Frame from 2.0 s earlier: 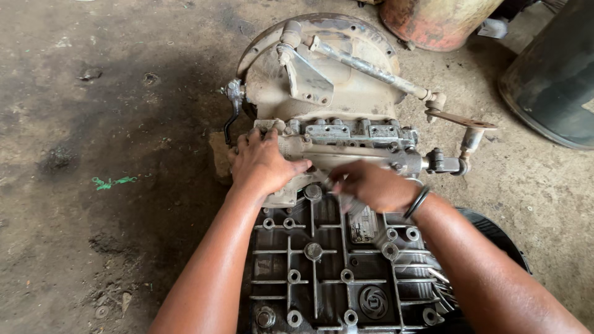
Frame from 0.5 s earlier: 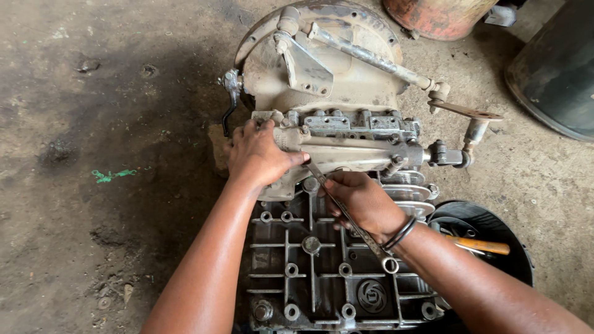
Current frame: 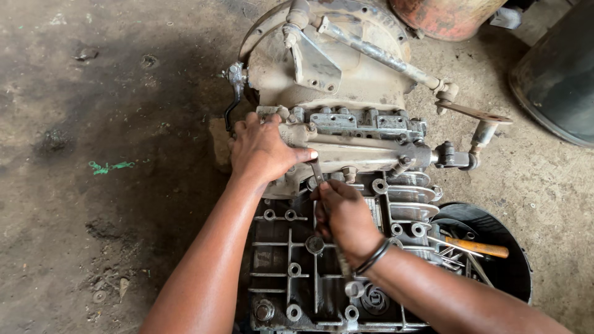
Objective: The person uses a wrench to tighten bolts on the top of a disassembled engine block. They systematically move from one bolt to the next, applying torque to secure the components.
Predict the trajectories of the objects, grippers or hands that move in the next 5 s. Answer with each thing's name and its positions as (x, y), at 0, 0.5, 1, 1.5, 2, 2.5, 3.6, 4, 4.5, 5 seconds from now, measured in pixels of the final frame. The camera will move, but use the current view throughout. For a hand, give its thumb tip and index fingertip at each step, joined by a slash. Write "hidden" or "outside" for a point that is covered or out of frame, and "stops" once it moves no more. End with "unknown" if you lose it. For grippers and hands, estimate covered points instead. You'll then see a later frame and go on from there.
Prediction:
long steel ring wrench: (333, 225) (325, 170) (294, 114) (295, 168) (299, 166) (311, 132) (314, 137) (294, 163) (288, 168) (288, 168)
left hand: (315, 159)/(276, 118) (251, 114)/(250, 104) (256, 118)/(257, 115) (258, 118)/(259, 116) (252, 119)/(257, 118) (249, 118)/(253, 118) stops
right hand: (323, 185)/(314, 199) (322, 163)/(317, 176) (274, 113)/(300, 114) (311, 199)/(310, 186) (327, 185)/(321, 187) (350, 136)/(345, 138) (339, 137)/(334, 147) (314, 196)/(301, 184) (309, 197)/(299, 187) (312, 199)/(301, 190)

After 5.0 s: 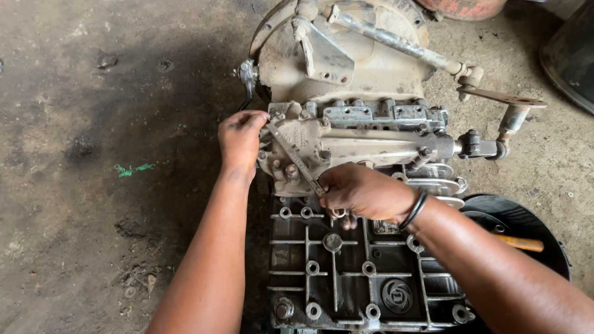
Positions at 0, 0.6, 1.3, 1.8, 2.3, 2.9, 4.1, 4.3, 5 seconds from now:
long steel ring wrench: (302, 167) (308, 163) (321, 129) (323, 134) (310, 155) (320, 113) (317, 147) (321, 132) (302, 166)
right hand: (328, 197)/(316, 188) (337, 190)/(324, 185) (360, 131)/(353, 132) (356, 142)/(355, 142) (336, 180)/(333, 183) (372, 103)/(369, 96) (349, 163)/(337, 156) (357, 134)/(351, 132) (331, 195)/(321, 186)

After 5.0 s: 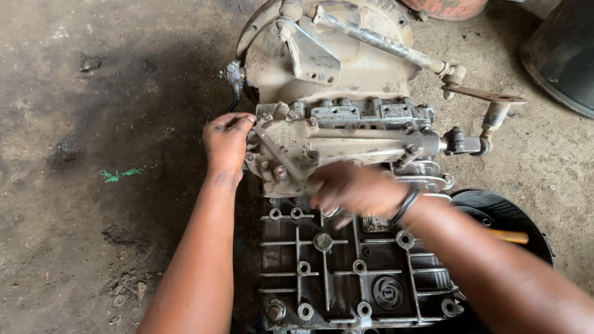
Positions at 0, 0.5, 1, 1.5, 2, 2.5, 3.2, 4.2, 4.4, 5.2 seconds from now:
long steel ring wrench: (291, 167) (295, 161) (309, 144) (308, 138) (309, 124) (311, 121) (311, 132) (306, 148) (312, 118) (314, 118)
left hand: (250, 118)/(251, 116) (249, 117)/(251, 117) (247, 117)/(251, 117) (249, 116)/(251, 115) (248, 116)/(251, 115) (250, 114)/(253, 114) (253, 113)/(254, 112) stops
right hand: (320, 195)/(310, 187) (326, 193)/(316, 184) (349, 157)/(341, 160) (351, 148)/(350, 153) (352, 129)/(348, 134) (351, 114)/(345, 114) (358, 142)/(357, 146) (340, 180)/(331, 179) (357, 125)/(351, 126) (360, 121)/(353, 124)

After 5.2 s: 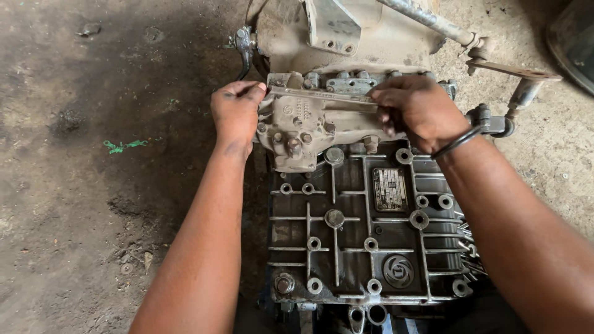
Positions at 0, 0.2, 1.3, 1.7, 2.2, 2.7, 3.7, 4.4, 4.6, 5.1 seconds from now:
long steel ring wrench: (325, 96) (321, 109) (305, 141) (321, 103) (319, 121) (315, 126) (320, 108) (331, 101) (335, 96) (317, 126)
left hand: (263, 86)/(262, 86) (263, 86)/(263, 87) (264, 84)/(263, 90) (262, 86)/(263, 89) (262, 86)/(262, 91) (264, 85)/(264, 89) (261, 84)/(261, 87) (268, 77)/(269, 87) (274, 83)/(269, 85) (270, 77)/(271, 77)
right hand: (375, 100)/(366, 103) (358, 125)/(359, 135) (320, 178)/(323, 184) (363, 108)/(361, 121) (356, 150)/(349, 153) (352, 157)/(342, 161) (363, 122)/(361, 137) (384, 117)/(371, 123) (390, 98)/(380, 101) (345, 168)/(336, 162)

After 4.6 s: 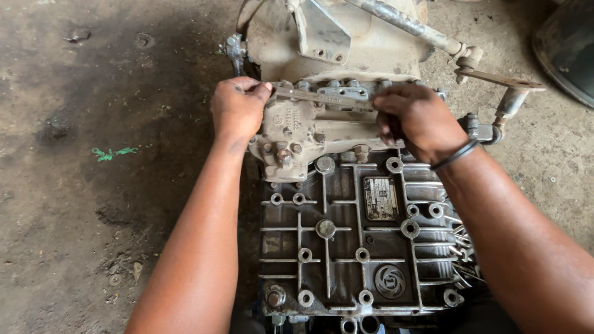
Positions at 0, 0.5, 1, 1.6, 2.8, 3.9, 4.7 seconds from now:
long steel ring wrench: (329, 99) (311, 129) (298, 143) (307, 134) (344, 99) (332, 93) (309, 137)
right hand: (383, 101)/(373, 105) (339, 171)/(330, 165) (313, 187)/(308, 181) (330, 174)/(320, 166) (366, 132)/(356, 128) (385, 102)/(376, 102) (337, 177)/(325, 167)

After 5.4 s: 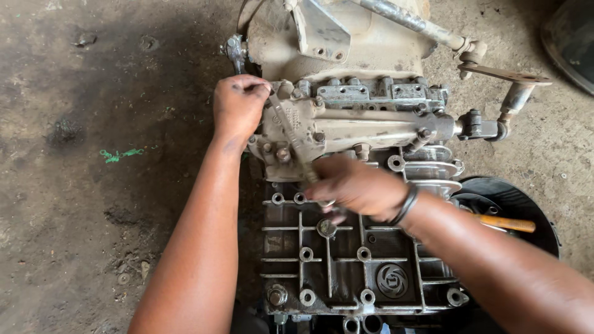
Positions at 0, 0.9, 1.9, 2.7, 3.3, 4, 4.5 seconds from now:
long steel ring wrench: (297, 147) (329, 101) (324, 115) (314, 131) (329, 105) (324, 111) (312, 125)
right hand: (307, 192)/(301, 191) (378, 108)/(372, 110) (368, 141)/(353, 141) (344, 166)/(339, 160) (382, 107)/(371, 120) (358, 133)/(352, 132) (343, 152)/(331, 148)

